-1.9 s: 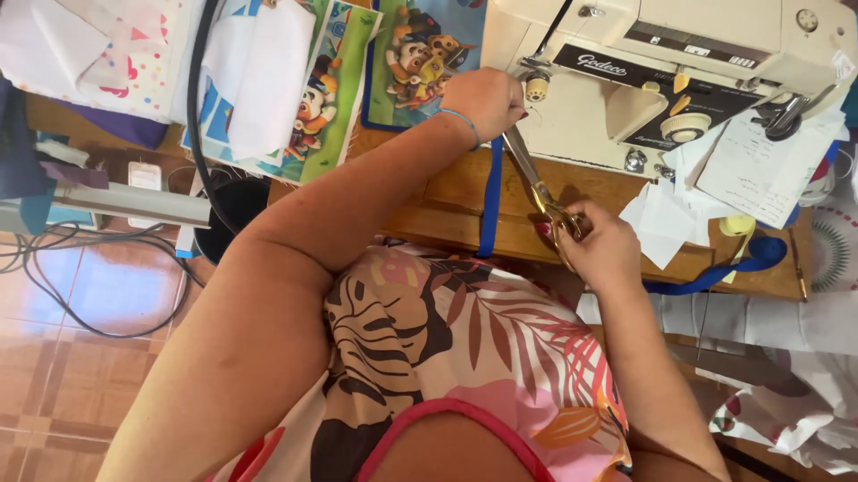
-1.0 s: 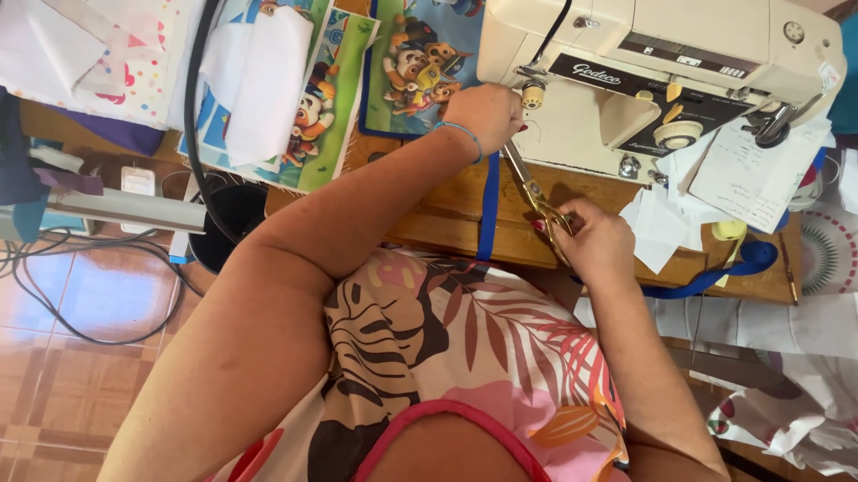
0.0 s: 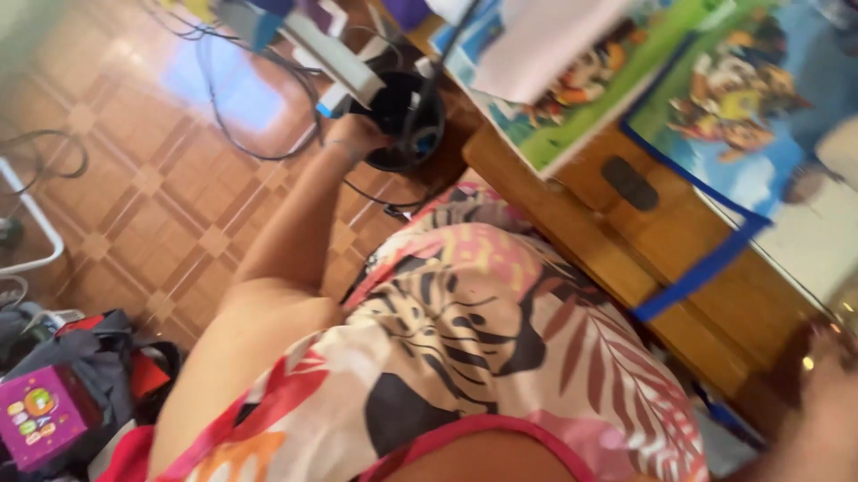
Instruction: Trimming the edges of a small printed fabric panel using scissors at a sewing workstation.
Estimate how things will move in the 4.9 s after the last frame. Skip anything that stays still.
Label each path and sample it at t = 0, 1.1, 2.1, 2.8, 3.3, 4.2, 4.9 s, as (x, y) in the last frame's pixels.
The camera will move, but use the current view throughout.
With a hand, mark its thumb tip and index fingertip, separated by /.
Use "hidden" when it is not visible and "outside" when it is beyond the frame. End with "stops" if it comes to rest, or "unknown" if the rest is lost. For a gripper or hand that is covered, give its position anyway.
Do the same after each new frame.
gold-handled scissors: (831, 328) outside stops
cartoon-print fabric panel with blue trim: (751, 94) (762, 122) (754, 114) (761, 119) (761, 116) (771, 102) (766, 104)
long blue binding ribbon: (700, 270) (694, 300) (696, 300) (690, 314) (687, 318) (689, 309) (685, 310)
left hand: (395, 142)/(381, 144) (734, 256)/(777, 233) (771, 245)/(793, 246) (782, 245)/(803, 248) (778, 252)/(825, 244) (762, 255)/(818, 235) (779, 271)/(839, 219)
right hand: (825, 327)/(830, 322) (779, 259)/(817, 249) (774, 265)/(804, 256) (780, 281)/(785, 268) (783, 281)/(778, 272) (787, 272)/(812, 247) (791, 267)/(819, 236)

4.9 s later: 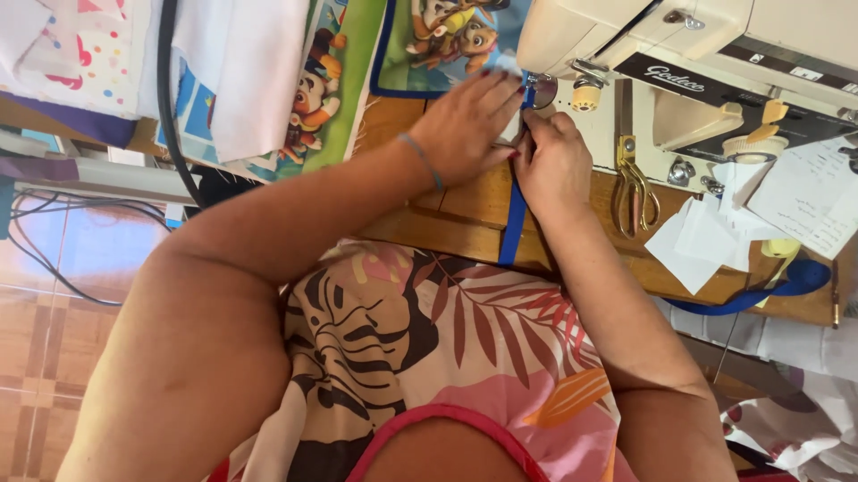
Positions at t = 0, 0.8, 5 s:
cartoon-print fabric panel with blue trim: (449, 29) (452, 24) (455, 1)
long blue binding ribbon: (513, 217) (512, 218) (527, 195)
left hand: (520, 154)/(526, 91) (502, 147)/(526, 99) (526, 157)/(536, 86)

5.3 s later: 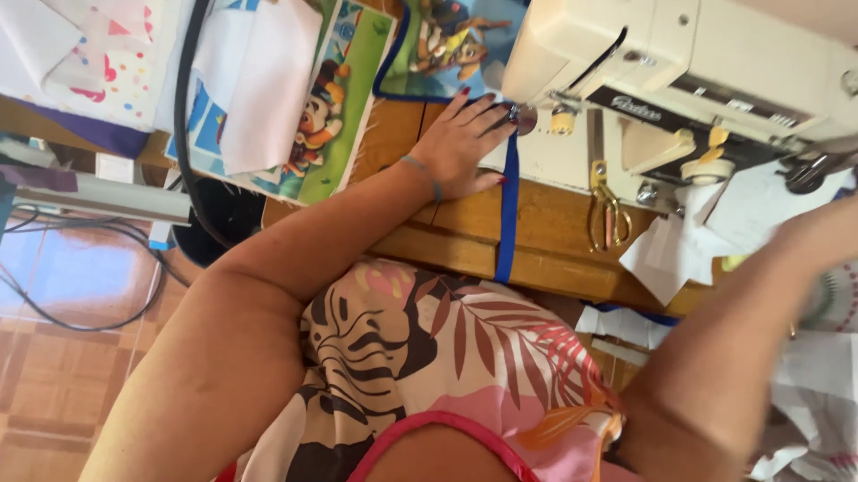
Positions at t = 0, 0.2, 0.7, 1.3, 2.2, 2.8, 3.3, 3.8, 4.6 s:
gold-handled scissors: (601, 177) (601, 177) (603, 186) (604, 194) (541, 268) (464, 171) (449, 157) (449, 158) (439, 181)
cartoon-print fabric panel with blue trim: (453, 43) (464, 47) (455, 46) (393, 151) (371, 163) (375, 167) (376, 169) (373, 169) (348, 182)
long blue binding ribbon: (509, 218) (509, 218) (509, 218) (509, 218) (499, 216) (480, 251) stops
left hand: (503, 181)/(514, 124) (418, 100)/(457, 63) (417, 13)/outside (474, 107)/(479, 98) (460, 124)/(441, 133) (470, 128)/(479, 132) (467, 127)/(476, 135) (466, 126)/(474, 136) (458, 182)/(452, 200)
right hand: outside (579, 161)/(560, 154) (598, 103)/(582, 101) (610, 237)/(614, 215) (559, 316)/(549, 300) (499, 214)/(488, 220) (486, 211)/(480, 212) (486, 206)/(482, 220) (492, 191)/(484, 172)

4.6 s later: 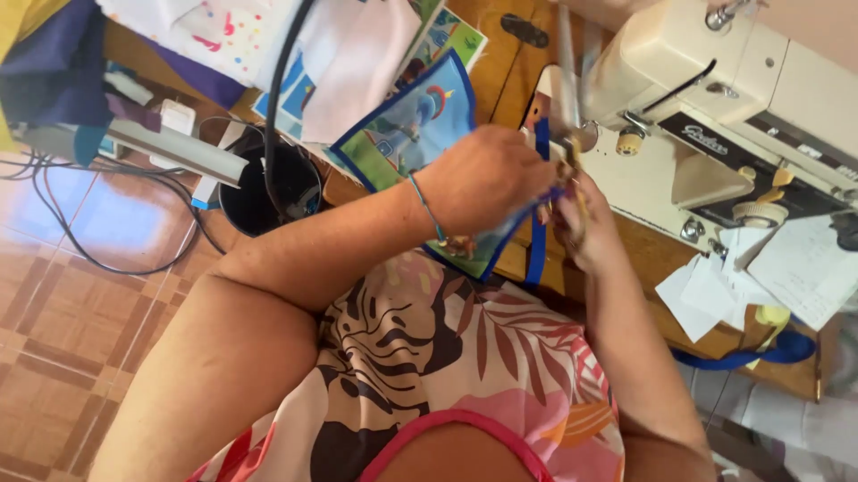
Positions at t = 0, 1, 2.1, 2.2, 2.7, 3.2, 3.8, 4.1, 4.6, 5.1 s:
gold-handled scissors: (571, 145) (589, 226) (534, 277) (530, 283) (540, 274) (610, 238) (594, 228) (593, 225) (579, 232) (622, 236)
cartoon-print fabric panel with blue trim: (436, 158) (470, 231) (529, 267) (536, 267) (527, 270) (521, 273) (514, 279) (513, 279) (518, 271) (523, 269)
long blue binding ribbon: (538, 241) (724, 375) stops
left hand: (539, 175)/(528, 192) (452, 179)/(438, 187) (524, 267)/(545, 248) (508, 273)/(527, 252) (511, 270)/(527, 263) (505, 261)/(533, 231) (501, 267)/(522, 252) (502, 267)/(520, 250) (502, 267)/(510, 252) (500, 262)/(513, 255)
right hand: (556, 196)/(549, 178) (596, 263)/(604, 240) (548, 273)/(557, 247) (538, 271)/(548, 246) (524, 266)/(553, 242) (527, 263)/(549, 242) (526, 269)/(540, 242) (525, 270)/(537, 242) (515, 277)/(537, 243) (546, 278)/(571, 243)

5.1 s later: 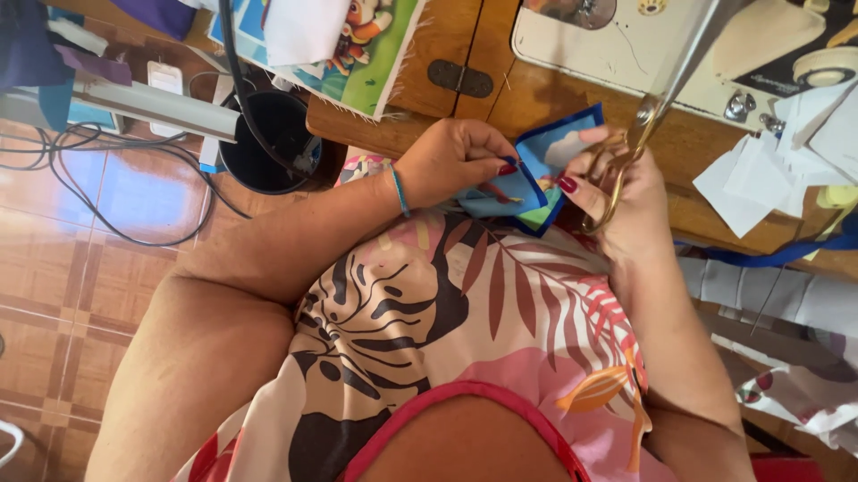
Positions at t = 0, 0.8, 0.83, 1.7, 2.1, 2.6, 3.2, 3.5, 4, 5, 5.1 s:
gold-handled scissors: (648, 112) (609, 162) (609, 159) (687, 196) (623, 199) (606, 239) (602, 226) (593, 213) (586, 208) stops
left hand: (506, 168)/(520, 158) (509, 164)/(527, 151) (509, 165)/(526, 152) (506, 156)/(511, 153) (502, 127)/(502, 130) (490, 119)/(489, 118) (494, 124)/(492, 121) (497, 128)/(494, 129) (499, 128)/(496, 132) (505, 127)/(511, 131) (504, 128)/(511, 132)
right hand: (559, 178)/(587, 133) (562, 191)/(592, 154) (559, 191)/(587, 155) (661, 184)/(679, 171) (620, 215)/(645, 186) (637, 260)/(642, 235) (637, 244)/(638, 223) (633, 229)/(628, 207) (631, 222)/(628, 196) (612, 233)/(619, 206) (611, 236)/(617, 208)

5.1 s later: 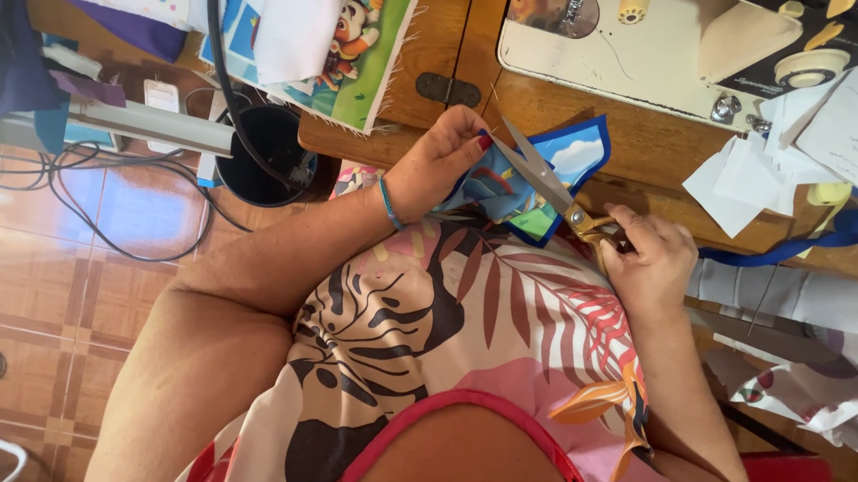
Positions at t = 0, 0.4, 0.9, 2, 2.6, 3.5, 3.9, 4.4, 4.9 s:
gold-handled scissors: (574, 214) (574, 213) (692, 233) (561, 216) (561, 217) (559, 218) (561, 219) (822, 262) (644, 189)
left hand: (491, 138)/(499, 142) (494, 138)/(501, 142) (499, 162)/(502, 159) (498, 178)/(513, 162) (495, 175)/(507, 161) (509, 176)/(518, 165) (500, 171)/(504, 163) (499, 165)/(513, 158) (501, 165)/(505, 157)
right hand: (604, 239)/(608, 212) (601, 240)/(606, 214) (647, 239)/(645, 231) (595, 237)/(594, 205) (594, 240)/(595, 208) (593, 243)/(586, 214) (593, 242)/(589, 216) (856, 265)/(800, 233) (639, 206)/(655, 204)

